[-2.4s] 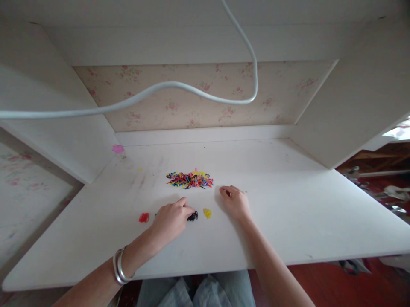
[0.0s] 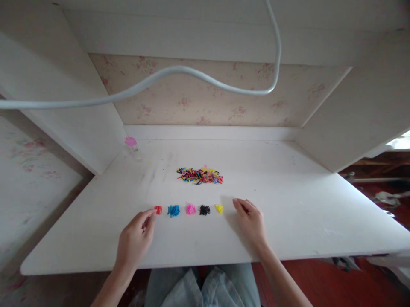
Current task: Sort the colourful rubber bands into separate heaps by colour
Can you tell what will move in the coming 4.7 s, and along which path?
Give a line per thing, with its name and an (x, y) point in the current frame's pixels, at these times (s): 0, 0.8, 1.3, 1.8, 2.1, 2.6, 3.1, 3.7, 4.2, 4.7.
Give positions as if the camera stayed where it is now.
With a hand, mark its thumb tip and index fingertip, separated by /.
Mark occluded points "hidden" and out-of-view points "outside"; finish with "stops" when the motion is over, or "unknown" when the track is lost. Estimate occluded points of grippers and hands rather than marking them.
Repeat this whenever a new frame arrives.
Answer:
black rubber band: hidden hidden (199, 183) (200, 184) (200, 185) (203, 189) (206, 208) (204, 209) hidden hidden
left hand: (157, 215)/(157, 212) (198, 185)/(197, 185) (196, 184)/(196, 184) (196, 183)/(197, 185) (197, 182)/(196, 185) (201, 188)/(199, 190) (205, 211)/(204, 211) (203, 216)/(202, 213) (153, 221)/(151, 219) (153, 224)/(153, 222)
right hand: (234, 201)/(230, 204) (234, 202)/(227, 205) (233, 202)/(228, 206) (233, 203)/(227, 206) (233, 203)/(227, 206) (233, 203)/(227, 206) (232, 204)/(227, 207) (233, 203)/(227, 206) (227, 200)/(223, 204) (204, 190)/(205, 196)

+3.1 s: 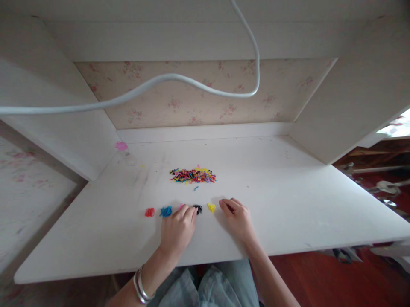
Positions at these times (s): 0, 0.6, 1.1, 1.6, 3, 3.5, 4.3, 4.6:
yellow rubber band: hidden hidden hidden hidden hidden (185, 183) (213, 203) (213, 207)
left hand: (195, 211)/(195, 211) (192, 216)/(193, 213) (144, 223)/(143, 222) (144, 227)/(144, 225) (145, 227)/(146, 225) stops
right hand: (223, 202)/(218, 205) (223, 201)/(219, 205) (217, 199)/(214, 203) (196, 190)/(197, 196) (173, 201)/(174, 205) (186, 183)/(188, 188) (217, 204)/(214, 205) (218, 209)/(214, 210)

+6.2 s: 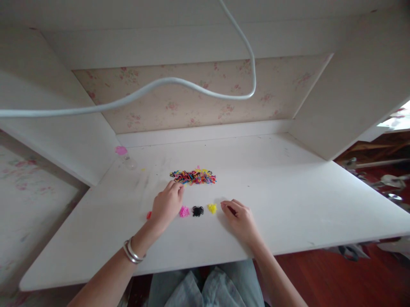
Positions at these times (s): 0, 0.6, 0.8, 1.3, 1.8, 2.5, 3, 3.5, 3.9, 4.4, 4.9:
yellow rubber band: (183, 186) (215, 207) (215, 207) hidden hidden hidden hidden hidden hidden hidden hidden
pink rubber band: hidden hidden hidden hidden (214, 178) (214, 178) (207, 186) (212, 174) (212, 173) (189, 206) (184, 212)
left hand: (183, 189)/(182, 189) (214, 207)/(212, 212) (213, 208)/(211, 213) (148, 225)/(146, 230) (146, 232)/(142, 244) (147, 234)/(143, 244) stops
right hand: (225, 205)/(220, 207) (225, 205)/(220, 207) (225, 205)/(220, 208) (223, 205)/(219, 208) (215, 179)/(213, 181) (214, 178)/(214, 178) (209, 185)/(209, 187) (214, 174)/(212, 176) (214, 174)/(214, 175) (193, 206)/(191, 209) (188, 212)/(188, 219)

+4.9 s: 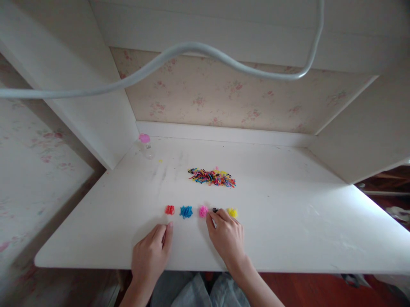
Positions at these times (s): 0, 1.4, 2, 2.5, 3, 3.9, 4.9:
red rubber band: hidden hidden (211, 182) (190, 184) (167, 208) hidden hidden
left hand: (171, 229)/(165, 239) (206, 195)/(204, 197) (212, 183)/(209, 185) (187, 188)/(185, 188) (166, 213)/(162, 211) (161, 213)/(157, 227) (163, 212)/(160, 223)
right hand: (212, 214)/(210, 220) (253, 211)/(249, 224) (253, 210)/(249, 223) (253, 213)/(249, 225) (250, 214)/(248, 227) (248, 210)/(245, 221) (237, 187)/(234, 186)

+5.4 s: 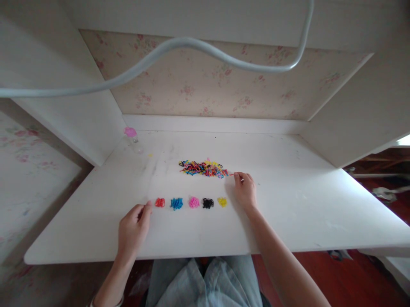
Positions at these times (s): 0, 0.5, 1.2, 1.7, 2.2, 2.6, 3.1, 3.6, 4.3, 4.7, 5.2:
red rubber band: (231, 174) (207, 186) (156, 200) hidden hidden hidden hidden hidden hidden hidden hidden
red rubber band: hidden hidden hidden hidden hidden (181, 171) (181, 168) (161, 184) (158, 202) hidden hidden
left hand: (151, 205)/(149, 217) (150, 205)/(149, 218) (144, 204)/(144, 216) (144, 205)/(144, 217) (161, 200)/(161, 202) (178, 174)/(178, 172) (179, 169)/(179, 171) (159, 188)/(158, 188) (156, 209)/(155, 205) (162, 211)/(156, 214) (165, 217)/(159, 223)
right hand: (236, 174)/(233, 176) (213, 189)/(209, 189) (159, 209)/(158, 208) (182, 211)/(182, 216) (247, 191)/(245, 199) (246, 192)/(244, 200) (244, 193)/(243, 200) (244, 194)/(242, 200) (244, 194)/(243, 200) (244, 194)/(242, 200) (231, 183)/(229, 183)

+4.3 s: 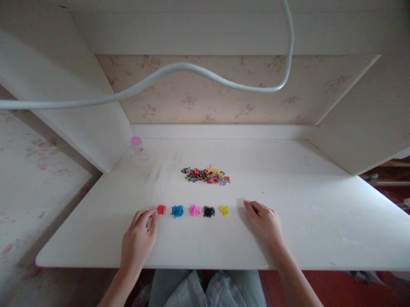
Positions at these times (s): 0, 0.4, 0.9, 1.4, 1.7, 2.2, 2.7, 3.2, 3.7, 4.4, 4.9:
blue rubber band: hidden hidden hidden (229, 180) (232, 178) (205, 196) (177, 209) (177, 212) (171, 220) (176, 210) hidden
left hand: (156, 216)/(156, 212) (162, 218)/(157, 222) (164, 225)/(159, 231) (166, 226)/(162, 232) (166, 226)/(162, 232) (167, 226)/(163, 231) (167, 227)/(163, 232) (168, 225)/(167, 227) (169, 223)/(176, 217) (155, 223)/(159, 218) (155, 217)/(157, 210)
right hand: (246, 202)/(245, 209) (246, 202)/(244, 209) (233, 191)/(231, 191) (232, 181)/(230, 183) (235, 178)/(232, 181) (210, 199)/(209, 203) (181, 212)/(182, 218) (181, 217)/(178, 217) (177, 222)/(173, 229) (178, 213)/(178, 219) (182, 220)/(183, 228)

